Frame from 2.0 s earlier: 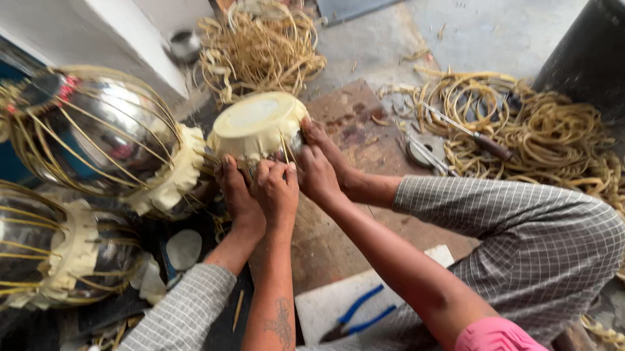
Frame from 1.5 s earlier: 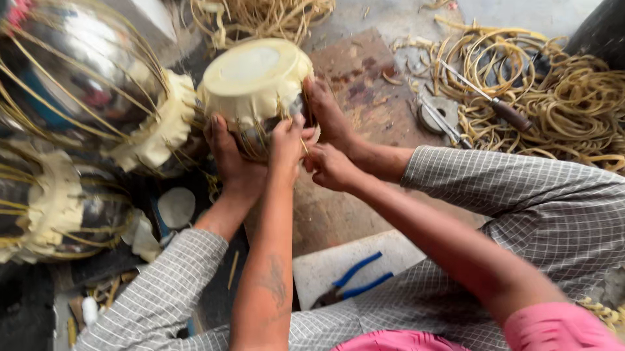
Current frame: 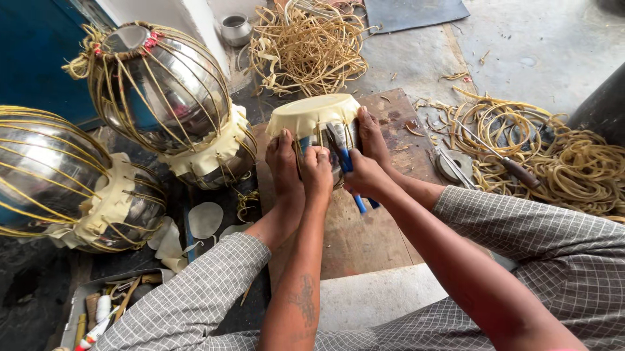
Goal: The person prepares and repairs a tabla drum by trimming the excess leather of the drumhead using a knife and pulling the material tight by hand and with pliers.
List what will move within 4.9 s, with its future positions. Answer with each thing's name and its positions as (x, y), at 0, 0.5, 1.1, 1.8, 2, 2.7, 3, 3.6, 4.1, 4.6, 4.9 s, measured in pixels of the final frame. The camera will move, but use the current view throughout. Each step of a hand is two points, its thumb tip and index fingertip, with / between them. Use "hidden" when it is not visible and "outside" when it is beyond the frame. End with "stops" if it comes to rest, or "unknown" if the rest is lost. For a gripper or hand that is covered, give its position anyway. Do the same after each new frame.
blue-handled pliers: (350, 166) (346, 145) (340, 144) (379, 302) stops
left hand: (324, 148)/(327, 153) (306, 153)/(286, 127) (314, 150)/(285, 116) (318, 159)/(292, 128) (326, 169)/(291, 132) (316, 166)/(282, 133) (282, 145)/(283, 139) (276, 136)/(287, 134) (306, 155)/(310, 154) (341, 159)/(333, 161) (340, 153)/(335, 156)
right hand: (348, 177)/(349, 163) (347, 146)/(343, 127) (340, 157)/(344, 163) (357, 245)/(353, 237) (349, 150)/(349, 148) (342, 156)/(350, 145) (340, 153)/(347, 149) (335, 175)/(335, 182) (329, 194)/(337, 190) (338, 152)/(346, 142) (339, 180)/(344, 173)

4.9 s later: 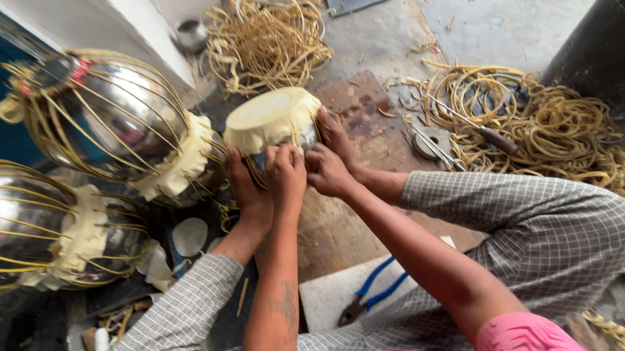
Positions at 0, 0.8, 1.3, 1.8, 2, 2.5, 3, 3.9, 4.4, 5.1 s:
small steel tabla drum with cream leather head: (274, 133) (266, 134) (270, 134) (264, 133) (257, 135) (260, 135) (259, 119) (250, 134) (258, 133) (269, 131)
blue-handled pliers: (370, 293) (356, 270) (337, 185) (301, 157) (297, 154) (288, 145) (293, 133) (357, 292) stops
left hand: (299, 150)/(295, 153) (278, 139)/(276, 139) (286, 144)/(286, 146) (275, 149)/(271, 152) (269, 152)/(264, 154) (223, 136)/(236, 138) (259, 145)/(207, 108) (240, 153)/(212, 133) (253, 157)/(216, 134) (223, 147)/(230, 141)
right hand: (305, 177)/(310, 169) (372, 280)/(349, 262) (333, 187)/(326, 176) (302, 164)/(299, 140) (293, 157)/(289, 132) (280, 139)/(290, 151) (291, 144)/(299, 145) (248, 91)/(250, 71) (294, 148)/(303, 138) (297, 179)/(297, 178)

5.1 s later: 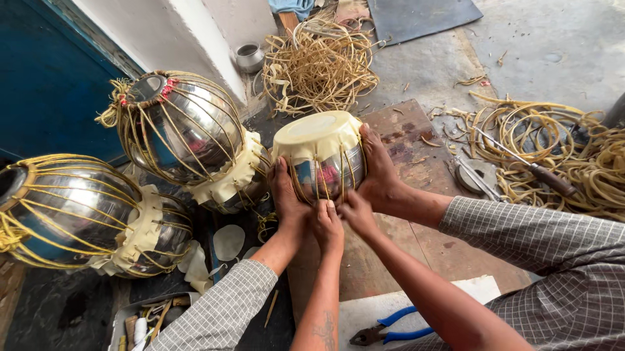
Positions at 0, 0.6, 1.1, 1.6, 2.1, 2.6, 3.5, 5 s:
small steel tabla drum with cream leather head: (320, 156) (312, 154) (315, 149) (310, 151) (307, 161) (321, 161) stops
blue-handled pliers: (390, 329) (390, 329) (390, 329) (390, 329) (379, 313) (387, 230) (350, 177) (396, 316)
left hand: (283, 167)/(287, 162) (320, 181)/(321, 185) (338, 181)/(332, 185) (326, 167)/(331, 171) (321, 178)/(323, 180) (314, 170)/(328, 176) (322, 179)/(307, 168) (277, 149)/(287, 146)
right hand: (339, 203)/(339, 202) (336, 201)/(340, 210) (336, 168)/(343, 161) (365, 260)/(353, 252) (387, 325)/(388, 312) (375, 240)/(376, 227) (349, 184)/(353, 172) (414, 338)/(391, 309)

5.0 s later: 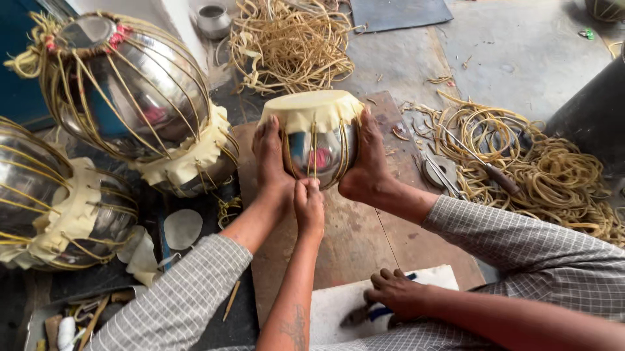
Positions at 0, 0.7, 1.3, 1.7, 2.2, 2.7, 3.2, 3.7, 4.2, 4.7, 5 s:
small steel tabla drum with cream leather head: (314, 137) (314, 132) (314, 141) (314, 137) (310, 136) (315, 137) (304, 128) (302, 135) (298, 139) stops
blue-handled pliers: (376, 305) (378, 301) (378, 301) (378, 301) (378, 301) (378, 301) (387, 290) (370, 238) (330, 176) (331, 164) (329, 152)
left hand: (270, 121)/(279, 119) (278, 138)/(269, 123) (271, 139)/(283, 134) (271, 138)/(281, 131) (263, 143)/(278, 136) (322, 158)/(316, 159) (318, 159)/(317, 161) (310, 164)/(317, 168) (311, 169)/(315, 172) (313, 169)/(315, 171) (293, 167)/(267, 145)
right hand: (392, 326)/(369, 297) (344, 154)/(348, 145) (336, 168)/(343, 167) (332, 210)/(334, 205) (324, 195)/(324, 183) (335, 187)/(343, 182) (386, 291)/(373, 281) (357, 243)/(350, 227) (332, 184)/(330, 159) (326, 167)/(328, 137) (320, 152)/(325, 134)

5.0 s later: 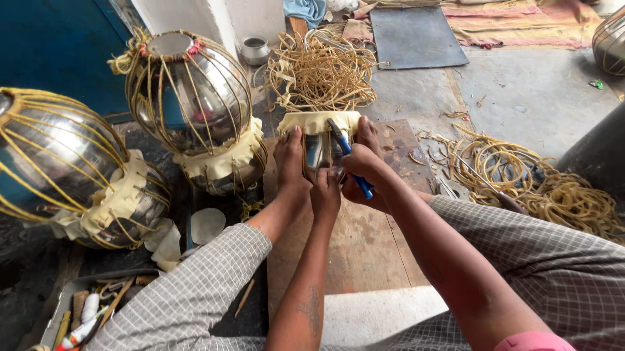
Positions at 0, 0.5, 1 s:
blue-handled pliers: (350, 156) (340, 144) (375, 234)
left hand: (318, 164)/(298, 141) (312, 156)/(291, 114) (302, 138)/(282, 118)
right hand: (340, 158)/(346, 143) (335, 161)/(339, 169) (362, 102)/(342, 112)

